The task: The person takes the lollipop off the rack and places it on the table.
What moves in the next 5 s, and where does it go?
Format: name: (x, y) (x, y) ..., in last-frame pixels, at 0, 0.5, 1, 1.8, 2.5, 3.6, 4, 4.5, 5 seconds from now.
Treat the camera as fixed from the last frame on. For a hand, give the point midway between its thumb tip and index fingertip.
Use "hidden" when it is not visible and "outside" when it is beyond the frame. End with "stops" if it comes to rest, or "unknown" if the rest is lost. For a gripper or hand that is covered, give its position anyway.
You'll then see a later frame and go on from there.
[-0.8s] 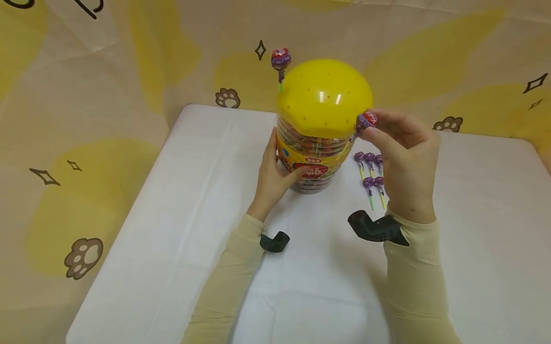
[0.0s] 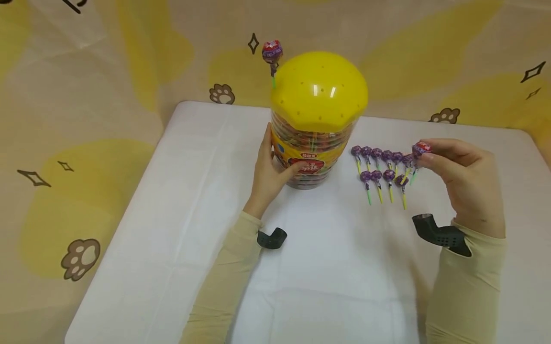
purple lollipop with yellow stick: (420, 151) (430, 165) (415, 180) (412, 183) stops
right hand: (421, 150) (433, 164) (418, 178) (412, 182) (422, 174) (395, 116) (361, 82) (316, 65) (275, 50)

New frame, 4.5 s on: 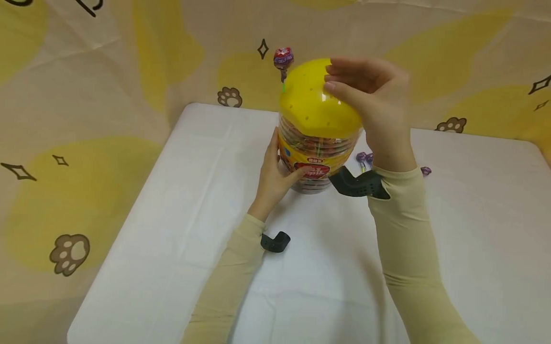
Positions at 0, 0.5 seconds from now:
right hand: (327, 72) (286, 57)

